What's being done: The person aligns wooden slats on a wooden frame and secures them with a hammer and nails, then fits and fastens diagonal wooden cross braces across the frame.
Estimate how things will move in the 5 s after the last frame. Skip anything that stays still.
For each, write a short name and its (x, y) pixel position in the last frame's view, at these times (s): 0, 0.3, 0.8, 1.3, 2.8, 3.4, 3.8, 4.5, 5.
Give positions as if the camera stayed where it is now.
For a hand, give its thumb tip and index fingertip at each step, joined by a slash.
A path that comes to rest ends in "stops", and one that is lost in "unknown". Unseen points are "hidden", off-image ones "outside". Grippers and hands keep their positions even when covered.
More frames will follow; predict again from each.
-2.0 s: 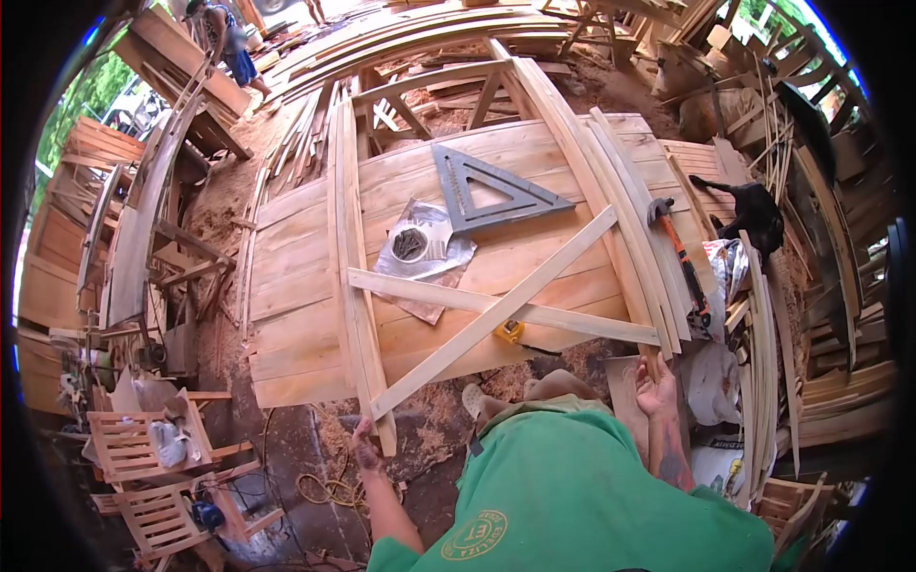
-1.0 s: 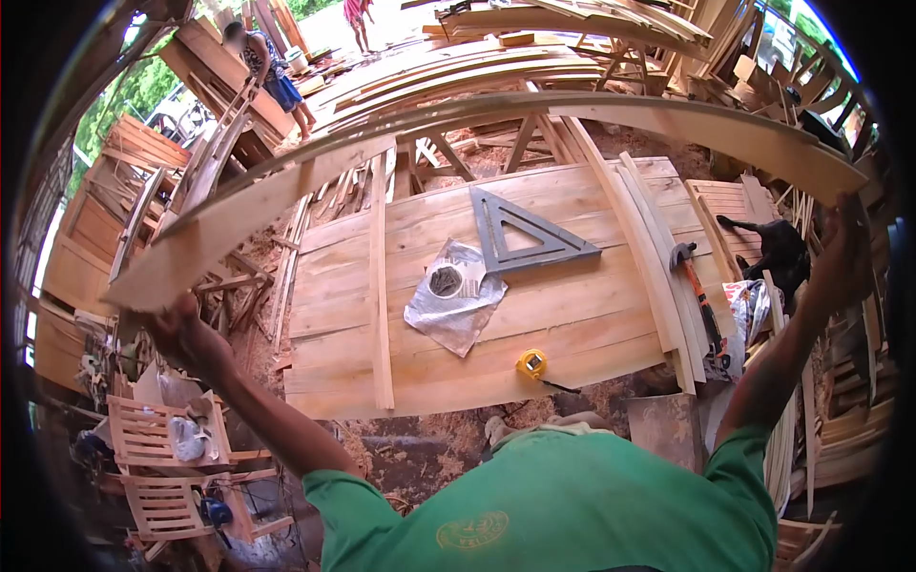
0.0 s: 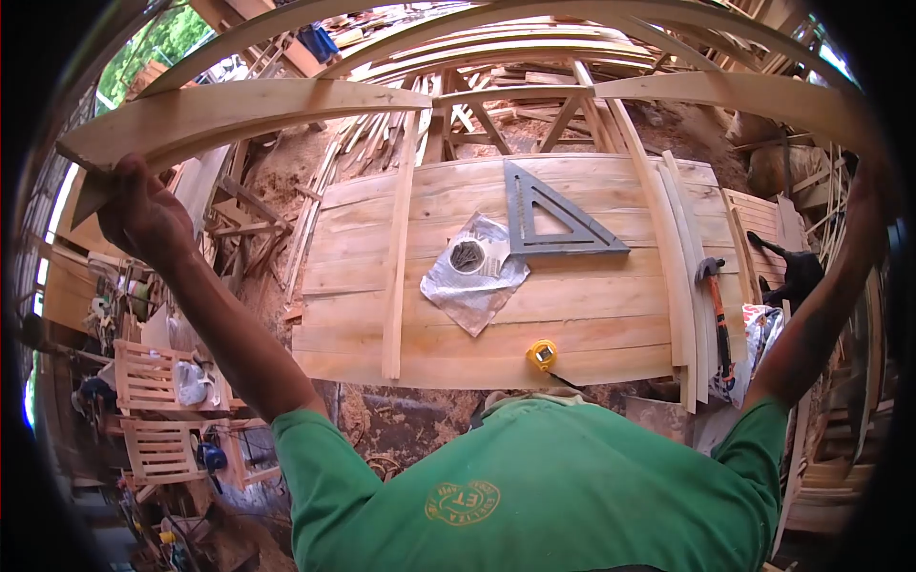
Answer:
wooden frame with cross braces: (501, 64) (519, 58) (528, 50) (536, 152) (549, 258) stops
bundle of wooden slats: (690, 272) (690, 272) (690, 272) (690, 272) (690, 272) (690, 272) (690, 272) (689, 291) (691, 301)
left hand: (127, 154)/(109, 149) (121, 133)/(113, 146) (119, 122)/(114, 138) (226, 343)/(199, 332) (376, 432)/(363, 427) (442, 373)/(418, 350) (544, 387)/(523, 360) (641, 388)/(638, 386) (710, 357)/(702, 343)

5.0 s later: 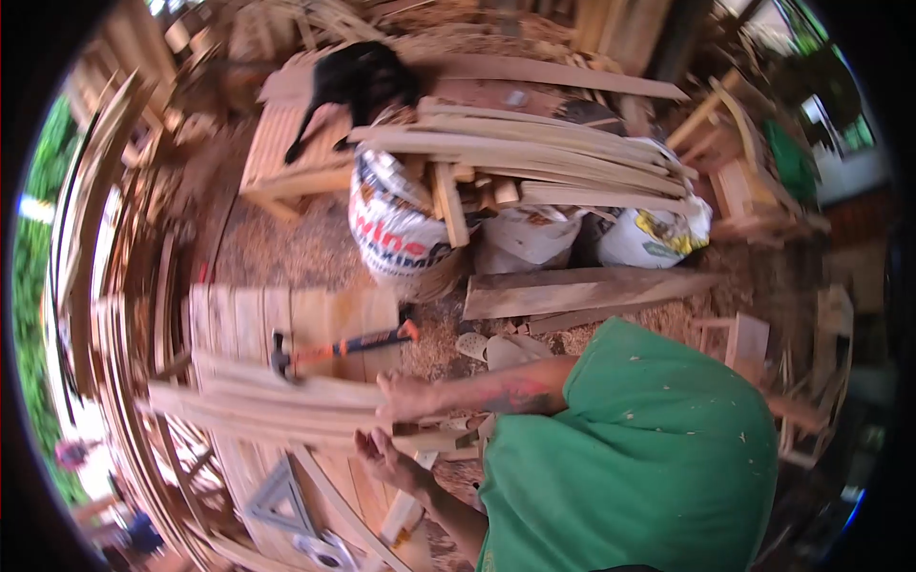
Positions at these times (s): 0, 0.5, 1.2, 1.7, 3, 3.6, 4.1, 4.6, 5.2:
bundle of wooden slats: (322, 389) (342, 407) (380, 487) (527, 283) (633, 245) (611, 207) (628, 211) (670, 243) (776, 126)
left hand: (374, 430)/(360, 426) (375, 420)/(357, 413) (356, 475)/(367, 458) (418, 424)/(405, 407) (696, 351)/(703, 328) (592, 401)/(581, 393) (584, 388)/(574, 380) (552, 418)/(542, 414) (607, 417)/(598, 420)
right hand: (382, 407)/(385, 375) (379, 419)/(380, 404) (518, 491)/(492, 459) (603, 371)/(596, 349) (670, 270)/(662, 255) (634, 231)/(633, 193) (639, 224)/(634, 197) (694, 275)/(691, 247) (773, 150)/(774, 138)

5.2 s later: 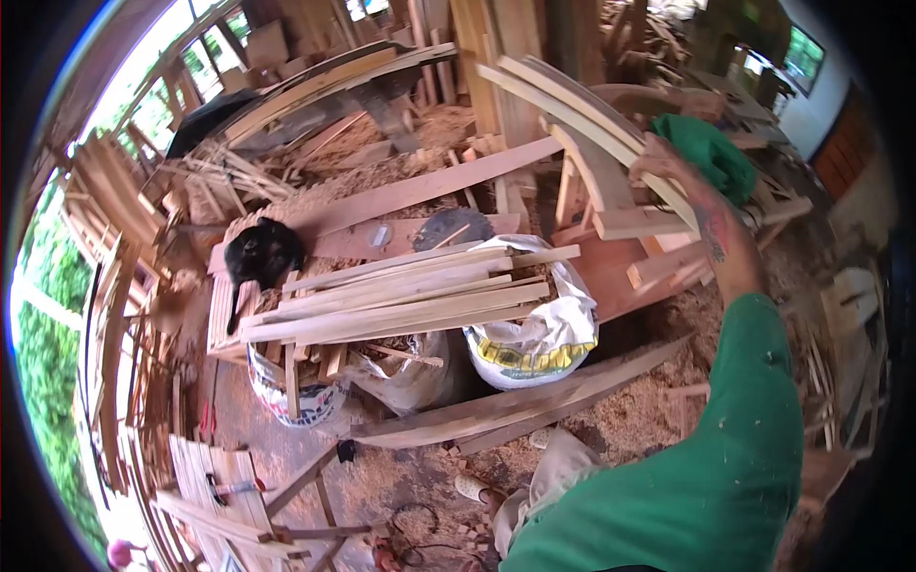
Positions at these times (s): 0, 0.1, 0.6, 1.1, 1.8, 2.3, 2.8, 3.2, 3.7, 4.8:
left hand: (478, 550)/(476, 550) (490, 555)/(489, 555) outside outside outside outside outside outside outside outside
right hand: (637, 171)/(640, 148) (633, 168)/(625, 150) (597, 189)/(595, 157) (365, 521)/(344, 516) outside outside outside outside outside outside

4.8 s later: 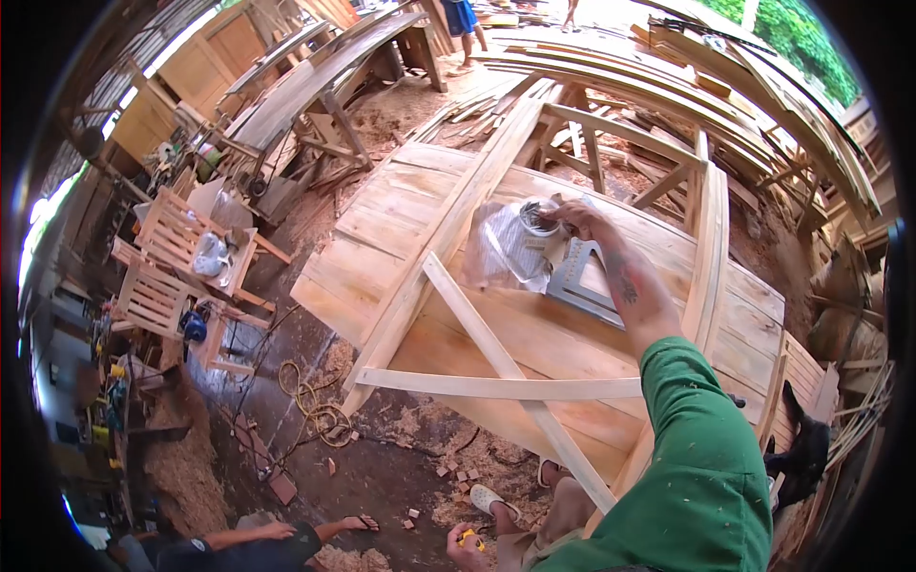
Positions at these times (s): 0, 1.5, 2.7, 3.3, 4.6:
yellow tape measure: (469, 541) hidden outside hidden hidden
round nail container with plastic sheet: (540, 219) outside outside outside outside
left hand: (471, 531)/(462, 521) outside outside outside outside
right hand: (535, 210)/(543, 212) outside outside outside outside

